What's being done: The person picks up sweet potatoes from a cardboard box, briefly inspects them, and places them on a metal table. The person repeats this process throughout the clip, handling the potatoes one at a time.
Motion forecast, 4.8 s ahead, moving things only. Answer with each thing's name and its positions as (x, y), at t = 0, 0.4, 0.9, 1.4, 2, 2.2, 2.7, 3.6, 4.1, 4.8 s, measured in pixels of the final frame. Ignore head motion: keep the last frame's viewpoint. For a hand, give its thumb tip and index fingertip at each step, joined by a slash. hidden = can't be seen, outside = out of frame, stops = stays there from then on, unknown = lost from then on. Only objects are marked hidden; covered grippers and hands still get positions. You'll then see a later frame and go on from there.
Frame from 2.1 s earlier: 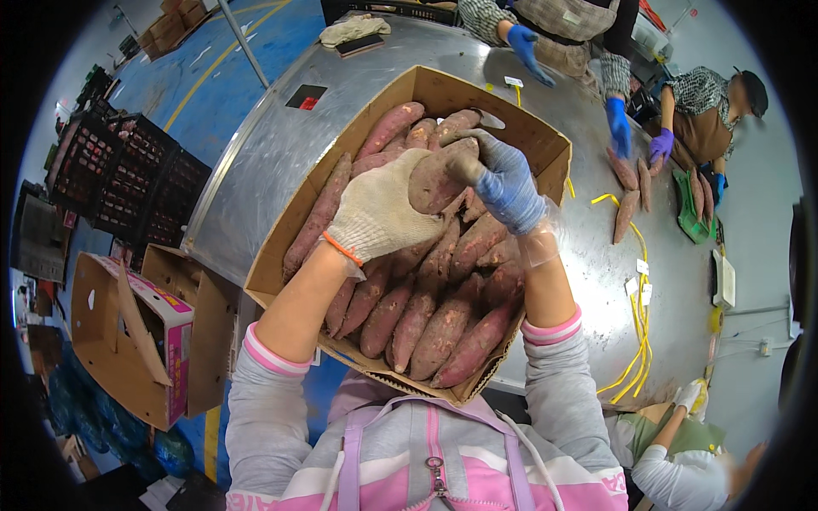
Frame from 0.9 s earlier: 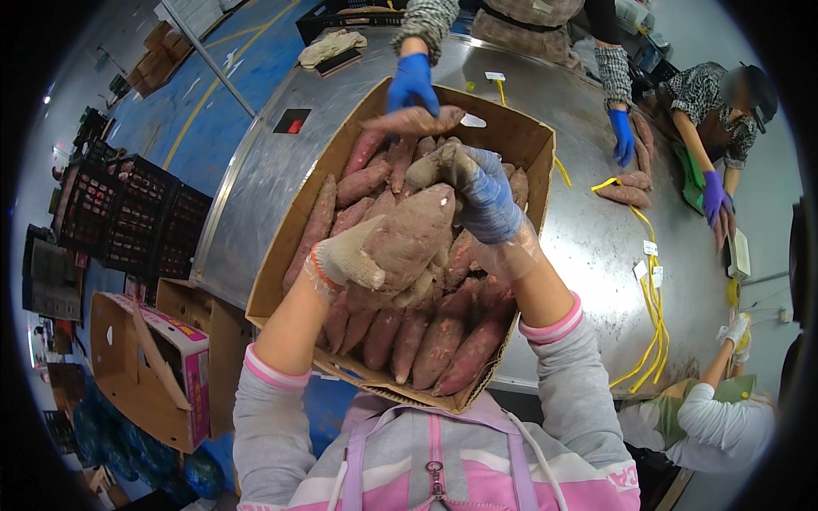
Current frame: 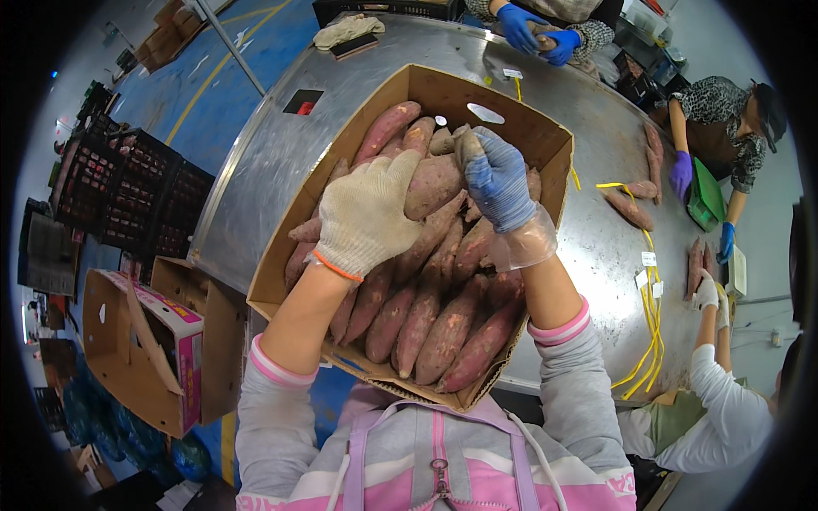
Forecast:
sweet potato: (422, 189) (359, 178) (334, 174) (348, 161) (636, 171) (627, 209) (643, 183) (653, 227) stops
sweet potato: hidden hidden hidden hidden (401, 210) (401, 210) (388, 176) (424, 178) (419, 178) (356, 150)
left hand: (413, 212)/(413, 159) (342, 125)/(372, 117) (312, 120)/(335, 107) (293, 123)/(314, 115) (400, 214)/(380, 187) (395, 229)/(375, 191) (389, 178)/(392, 151) (410, 194)/(423, 147) (422, 209)/(417, 151) (339, 137)/(353, 126)
right hand: (455, 134)/(444, 156) (422, 158)/(434, 117) (402, 202)/(406, 211) (403, 199)/(403, 188) (620, 200)/(606, 199) (616, 213)/(611, 223) (624, 178)/(627, 175) (476, 117)/(467, 155) (444, 151)/(431, 147) (410, 200)/(429, 207)

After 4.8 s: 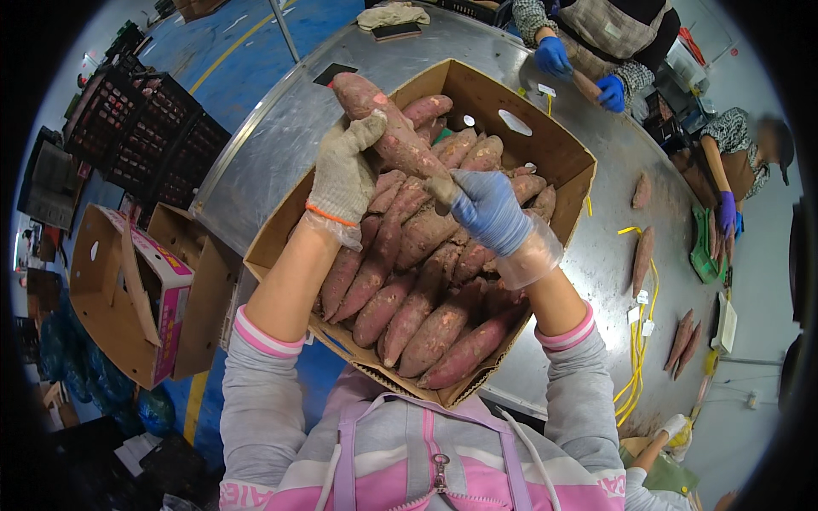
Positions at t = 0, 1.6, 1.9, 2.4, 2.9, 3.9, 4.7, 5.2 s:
sweet potato: (390, 128) (639, 255) (638, 247) (640, 259) stops
sweet potato: (406, 151) (406, 151) (406, 151) (406, 151) (406, 151) (428, 116) (448, 166) (443, 161)
left hand: (374, 113)/(388, 105) (394, 205)/(373, 200) (398, 213)/(367, 195) (392, 149)/(382, 147) (381, 121)/(371, 115) (427, 139)/(378, 83) (436, 193)/(431, 157) (411, 173)/(422, 141)
right hand: (431, 190)/(447, 201) (631, 263)/(628, 271) (625, 231)/(634, 226) (465, 136)/(463, 110) (422, 171)/(430, 141) (469, 124)/(460, 138) (467, 139)/(458, 147) (481, 124)/(454, 143)

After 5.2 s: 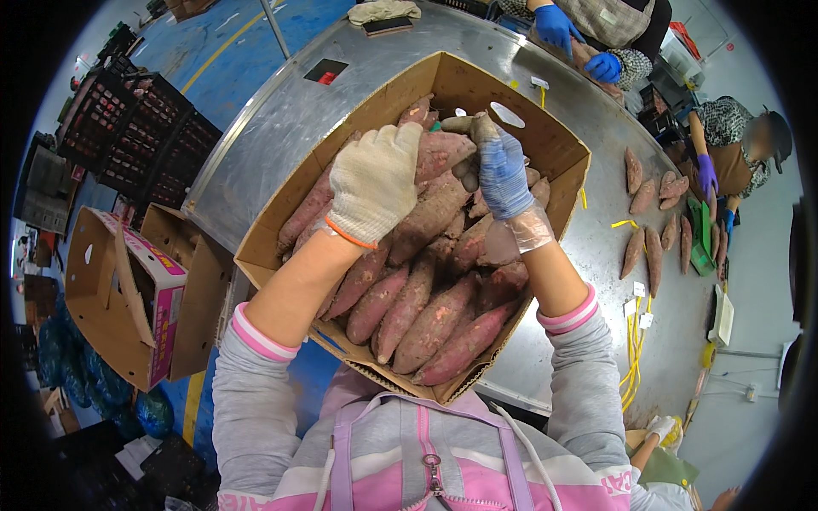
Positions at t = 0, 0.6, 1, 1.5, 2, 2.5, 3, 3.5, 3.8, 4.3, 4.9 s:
sweet potato: (435, 153) (431, 170) (418, 157) (425, 179) (412, 134) (618, 164) (629, 245) (637, 242) stops
large sweet potato: (428, 217) (428, 217) (428, 217) (428, 217) (428, 217) (428, 217) (445, 202) (473, 174) (472, 169) (464, 167) (464, 195)
left hand: (403, 166)/(414, 134) (434, 213)/(431, 169) (402, 132)/(423, 137) (421, 137)/(442, 163) (402, 129)/(405, 123) (425, 221)/(416, 183) (423, 238)/(411, 201) (449, 207)/(448, 156) (441, 192)/(445, 144) (453, 207)/(442, 151) (457, 214)/(459, 173)
right hand: (473, 116)/(446, 136) (438, 145)/(433, 146) (483, 107)/(457, 129) (468, 122)/(456, 115) (407, 185)/(429, 133) (606, 181)/(593, 183) (621, 238)/(627, 242) (603, 182)/(608, 161) (527, 137)/(518, 131) (530, 125)/(516, 122) (538, 126)/(499, 132)

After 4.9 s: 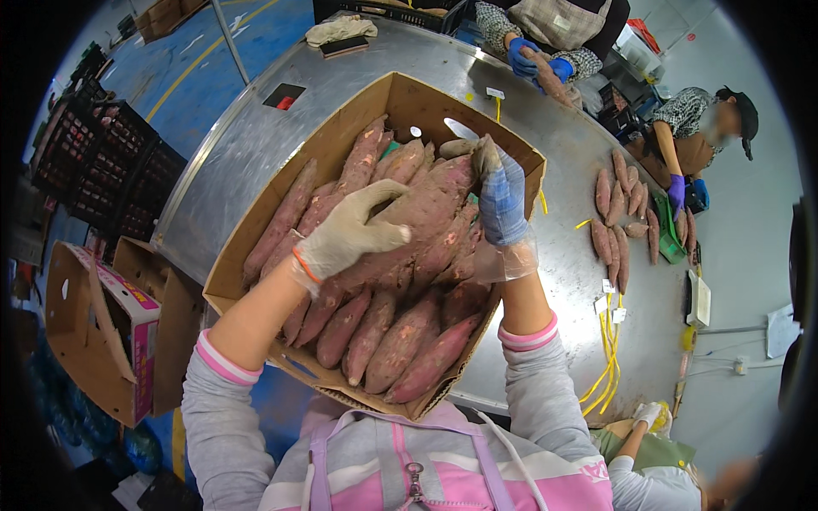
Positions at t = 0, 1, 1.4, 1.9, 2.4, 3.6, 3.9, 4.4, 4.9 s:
large sweet potato: (415, 217) (406, 185) (411, 187) (391, 211) (396, 157) (348, 176) (355, 176) (390, 142) (589, 171)
left hand: (409, 237)/(410, 195) (415, 236)/(398, 185) (412, 232)/(378, 179) (407, 205)/(411, 199) (374, 159)/(382, 145) (326, 137)/(342, 140) (320, 134)/(341, 136) (344, 147)/(360, 130) (382, 191)/(374, 178)
right hand: (485, 142)/(447, 151) (400, 205)/(421, 142) (398, 194)/(419, 156) (438, 153)/(429, 149) (393, 215)/(417, 145) (407, 188)/(385, 233) (391, 242)/(396, 257) (459, 157)/(420, 177) (601, 213)/(565, 199)

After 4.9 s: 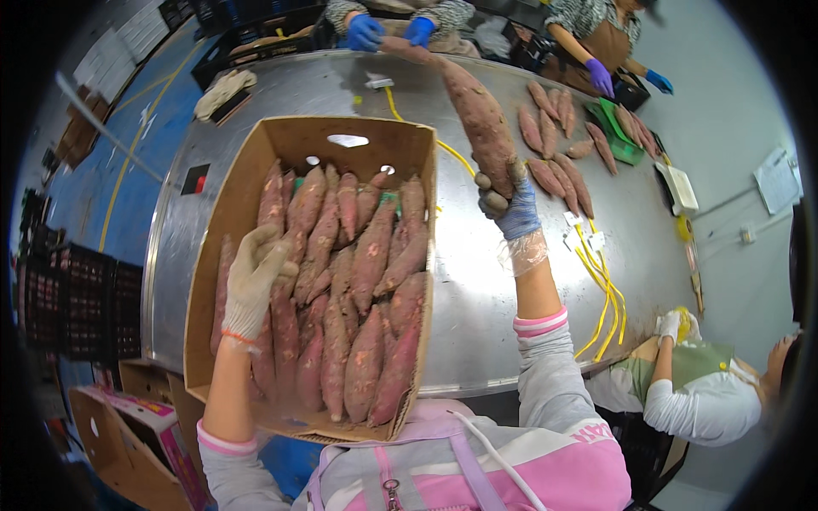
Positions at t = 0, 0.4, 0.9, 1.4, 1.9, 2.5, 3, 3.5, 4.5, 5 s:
large sweet potato: (481, 121) (535, 179) (539, 174) stops
sweet potato: (320, 247) (320, 247) (320, 247) (320, 247) (323, 258) (287, 263) (221, 239) (282, 224) (261, 235) (248, 207)
left hand: (279, 242)/(276, 229) (286, 258)/(284, 246) (279, 251)/(276, 241) (206, 220)/(202, 209) (204, 213)/(203, 202) (236, 219)/(275, 223) (189, 211)/(196, 219) (279, 244)/(259, 212) (216, 214)/(234, 202) (197, 219)/(223, 207)
right hand: (518, 156)/(475, 159) (546, 194)/(523, 197) (558, 187)/(544, 188) (305, 254)/(305, 225) (283, 307)/(304, 289) (271, 203)/(274, 188) (280, 311)/(307, 295) (274, 200)/(288, 205) (267, 213)/(275, 255) (265, 228)/(280, 238)

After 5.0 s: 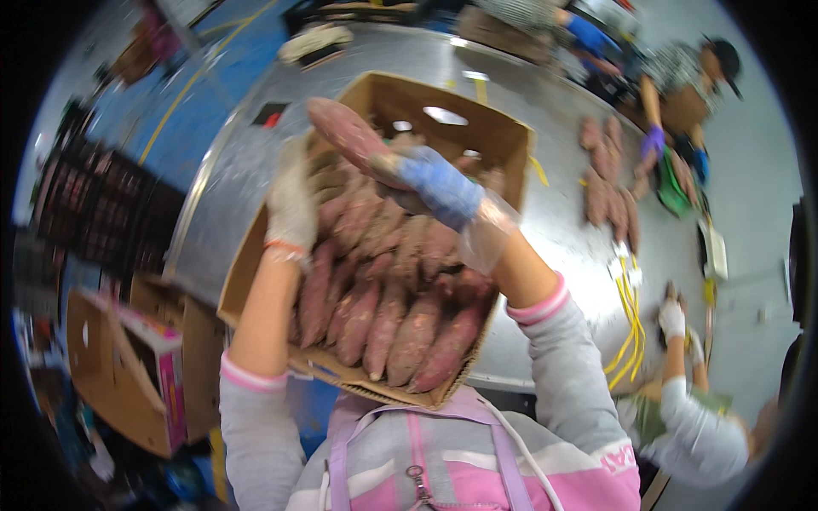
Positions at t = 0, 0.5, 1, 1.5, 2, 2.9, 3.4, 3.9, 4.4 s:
sweet potato: (358, 141) (602, 188) (597, 199) stops
long sweet potato: hidden (316, 287) (316, 287) (316, 287) (316, 287) (332, 149) (296, 188) (312, 250) (317, 170)
left hand: (294, 138)/(317, 138) (317, 155)/(318, 147) (313, 210)/(310, 203) (304, 168)/(306, 161) (273, 140)/(272, 131) (286, 146)/(269, 136) (297, 157)/(318, 143) (313, 179)/(362, 201) (341, 177)/(323, 154)
right hand: (377, 163)/(381, 180) (594, 194)/(586, 206) (616, 206)/(620, 210) (626, 173)/(630, 167) (356, 256)/(334, 229) (356, 179)/(360, 166) (339, 144)/(345, 167) (352, 137)/(349, 152) (342, 124)/(353, 163)

